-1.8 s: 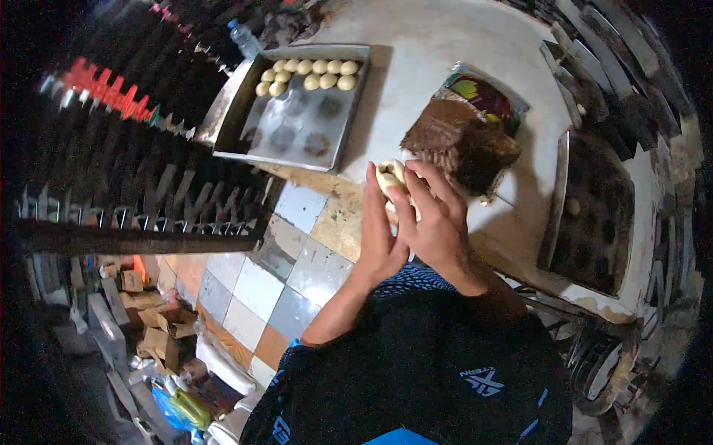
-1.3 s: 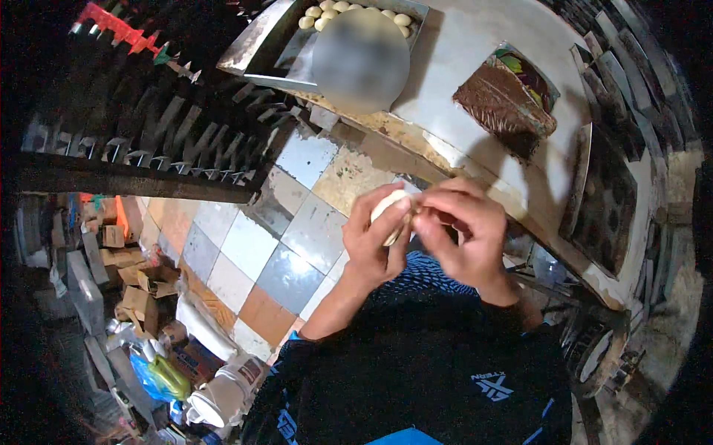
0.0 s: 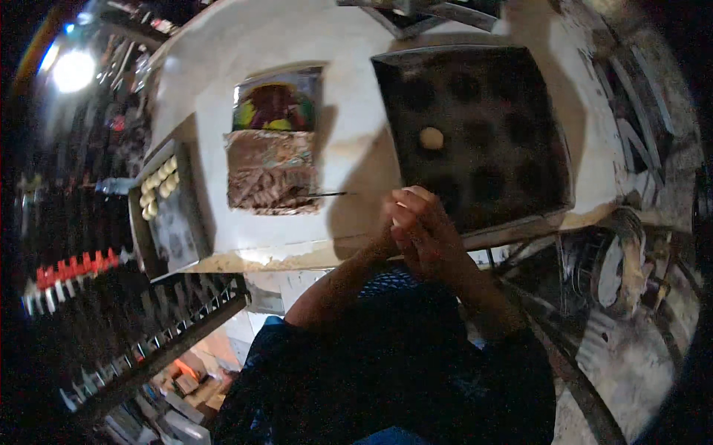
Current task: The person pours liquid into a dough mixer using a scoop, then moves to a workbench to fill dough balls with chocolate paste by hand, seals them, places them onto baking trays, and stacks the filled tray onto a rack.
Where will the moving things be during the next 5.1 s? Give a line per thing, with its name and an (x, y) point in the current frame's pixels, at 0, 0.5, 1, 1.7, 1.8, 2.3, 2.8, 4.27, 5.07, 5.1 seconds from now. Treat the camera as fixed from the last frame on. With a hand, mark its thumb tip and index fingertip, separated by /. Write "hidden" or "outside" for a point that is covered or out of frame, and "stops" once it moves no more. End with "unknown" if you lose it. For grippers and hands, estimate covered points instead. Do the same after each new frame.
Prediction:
pale dough ball: (399, 211) (473, 131) stops
pale dough ball: (153, 208) (153, 208) (153, 208) (297, 196) (306, 193) (289, 266) (277, 293) (259, 205) (219, 360) (219, 360)
thin metal spoon: (323, 195) (323, 195) (323, 195) (323, 195) (323, 195) (323, 195) (323, 195) (298, 201) (321, 208) (321, 208)
left hand: (433, 218)/(426, 204) (351, 200)/(344, 180) (164, 206)/(167, 212) (261, 237)/(222, 192) (266, 249)/(235, 205) (251, 313)/(250, 282) (235, 314)/(249, 307) (222, 221)/(231, 208) (223, 375)/(208, 368) (225, 372)/(206, 366)
right hand: (400, 226)/(394, 207) (470, 135)/(472, 113) (441, 169)/(451, 145) (278, 215)/(282, 186) (270, 228)/(263, 194) (247, 286)/(249, 273) (277, 252)/(277, 243) (305, 202)/(296, 189) (212, 382)/(203, 372) (214, 382)/(203, 373)

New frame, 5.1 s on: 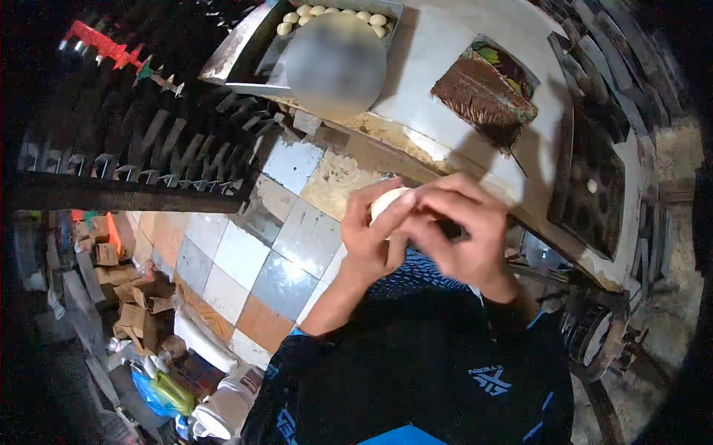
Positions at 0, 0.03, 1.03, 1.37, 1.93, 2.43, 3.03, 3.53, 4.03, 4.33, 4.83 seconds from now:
pale dough ball: (389, 207) (389, 206) (548, 193) (551, 222) hidden hidden (570, 204) stops
pale dough ball: (341, 26) (341, 26) (341, 26) (341, 26) (341, 26) (332, 30) (560, 132) (535, 176) (451, 207) (439, 154) (432, 94)
thin metal spoon: (516, 161) (516, 161) (516, 161) (516, 161) (516, 161) (516, 161) (516, 161) (516, 161) (516, 161) (509, 153) (484, 121)
left hand: (420, 226)/(415, 198) (424, 223)/(417, 192) (577, 206)/(568, 195) (548, 232)/(550, 224) (458, 101)/(458, 92) (339, 26)/(328, 33) (554, 141)/(551, 111) (550, 182)/(542, 160) (435, 193)/(449, 192) (430, 147)/(435, 140) (423, 92)/(420, 88)
right hand: (407, 224)/(420, 194) (410, 226)/(423, 196) (593, 206)/(593, 195) (577, 212)/(577, 206) (566, 212)/(574, 206) (569, 172)/(569, 171) (559, 143)/(559, 125) (544, 162)/(530, 160) (480, 167)/(473, 165) (512, 168)/(516, 150) (491, 134)/(482, 119)

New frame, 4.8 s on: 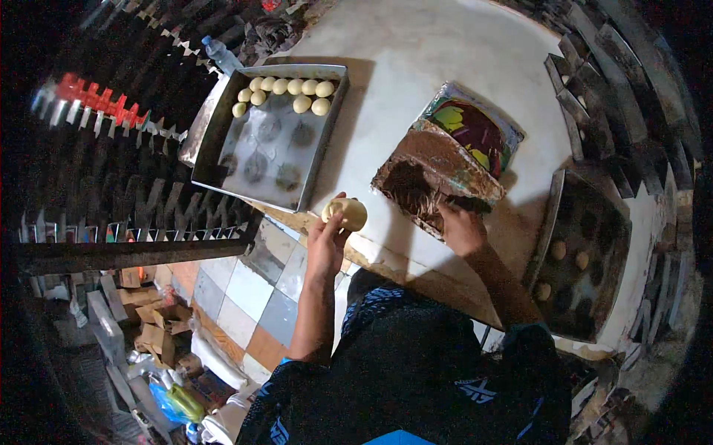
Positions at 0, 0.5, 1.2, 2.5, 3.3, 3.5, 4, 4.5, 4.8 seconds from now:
pale dough ball: (345, 214) (408, 212) (301, 279) (488, 278) (562, 214) (571, 205) stops
pale dough ball: (302, 103) (302, 103) (302, 103) (302, 103) (302, 103) (302, 103) (311, 96) (458, 231) (481, 301)
thin metal spoon: (439, 206) (436, 221) (474, 246) stops
left hand: (338, 210)/(344, 195) (390, 199)/(405, 198) (303, 305)/(288, 262) (535, 296)/(528, 272) (464, 211)/(462, 196) (359, 167)/(355, 161) (329, 104)/(319, 87) (465, 242)/(466, 210) (476, 314)/(483, 275)
right hand: (448, 219)/(439, 201) (458, 241)/(454, 222) (312, 299)/(310, 285) (532, 306)/(529, 289) (565, 207)/(568, 204) (561, 236)/(567, 228) (527, 263)/(538, 247) (460, 255)/(480, 216) (494, 290)/(491, 271)

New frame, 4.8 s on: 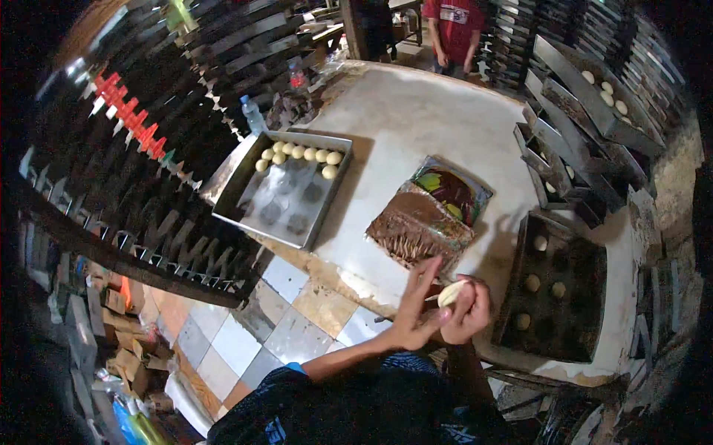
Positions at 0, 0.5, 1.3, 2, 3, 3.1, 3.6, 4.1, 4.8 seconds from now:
pale dough ball: (451, 294) (333, 337) (348, 238) (394, 251) (277, 353) (290, 352) (427, 327) (504, 310) (535, 318)
thin metal spoon: (452, 283) (452, 283) (433, 258) (435, 264) (448, 286) stops
left hand: (447, 299)/(448, 266) (325, 328)/(345, 326) (340, 235)/(349, 228) (378, 239)/(391, 241) (295, 361)/(283, 345) (306, 361)/(293, 336) (444, 342)/(436, 305) (500, 316)/(501, 306) (456, 281)/(456, 271)
right hand: (460, 281)/(457, 270) (345, 314)/(343, 312) (440, 269)/(438, 250) (446, 283)/(443, 265) (280, 368)/(285, 352) (286, 367)/(290, 353) (441, 349)/(451, 331) (538, 317)/(537, 307) (538, 338)/(550, 326)

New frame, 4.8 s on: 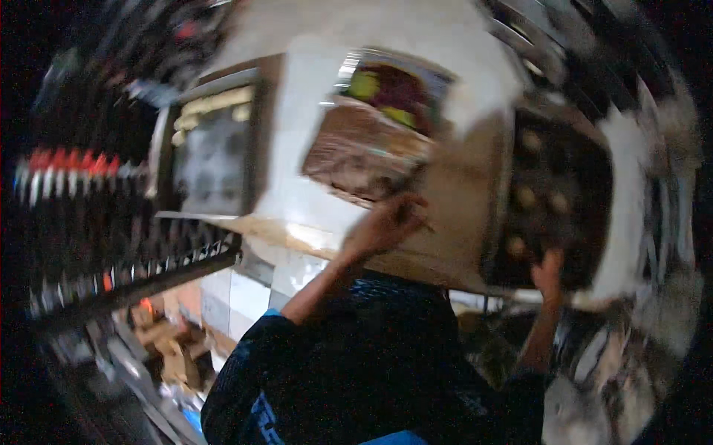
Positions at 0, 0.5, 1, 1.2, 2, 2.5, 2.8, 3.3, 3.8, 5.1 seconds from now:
pale dough ball: (528, 246) (550, 243) stops
pale dough ball: (242, 112) (249, 109) (362, 192) (359, 216) (299, 297) (258, 220) (275, 191) (343, 190) (266, 236) (490, 324)
thin metal spoon: (412, 214) (412, 214) (412, 214) (412, 214) (412, 214) (408, 189) (378, 171) (377, 196) (406, 221) (406, 221)
left hand: (418, 214)/(416, 199) (247, 110)/(241, 115) (359, 209)/(339, 159) (373, 229)/(374, 206) (288, 302)/(306, 297) (244, 223)/(255, 203) (259, 193)/(269, 179) (321, 183)/(335, 175) (282, 262)/(252, 234) (520, 368)/(525, 299)
right hand: (535, 258)/(548, 241) (473, 221)/(486, 212) (363, 207)/(362, 183) (370, 245)/(371, 206) (292, 277)/(292, 273) (412, 204)/(419, 185) (385, 177)/(384, 160) (399, 214)/(389, 192) (261, 261)/(271, 241) (498, 351)/(520, 345)

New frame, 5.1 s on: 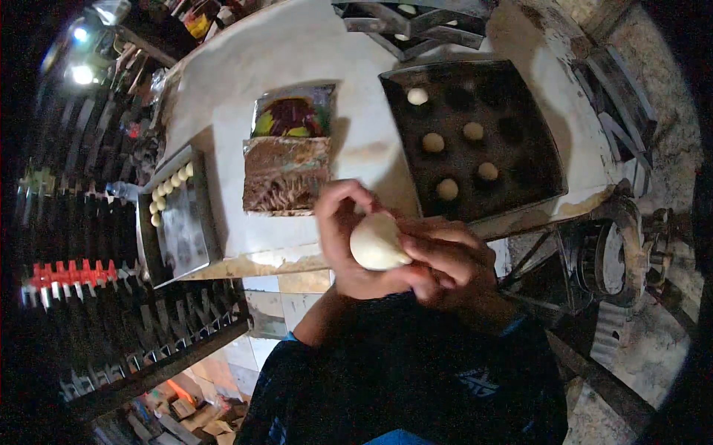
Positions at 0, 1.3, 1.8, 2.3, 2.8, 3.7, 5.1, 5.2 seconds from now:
pale dough ball: (378, 241) (505, 127) stops
pale dough ball: (183, 174) (183, 174) (179, 175) (268, 214) (253, 296) (215, 251) (199, 305) (200, 342)
thin metal spoon: (334, 212) (334, 212) (334, 212) hidden hidden (317, 189) (282, 250) (282, 250)
left hand: (421, 269)/(365, 191) (199, 189)/(200, 191) (188, 171)/(184, 174) (279, 216)/(271, 192) (252, 304)/(260, 286) (205, 254)/(214, 239) (215, 316)/(198, 292) (203, 349)/(197, 319)
right hand: (396, 264)/(399, 241) (503, 134)/(514, 117) (384, 158)/(392, 147) (276, 230)/(263, 200) (250, 276)/(251, 271) (328, 197)/(317, 185) (202, 310)/(197, 300) (205, 338)/(197, 331)

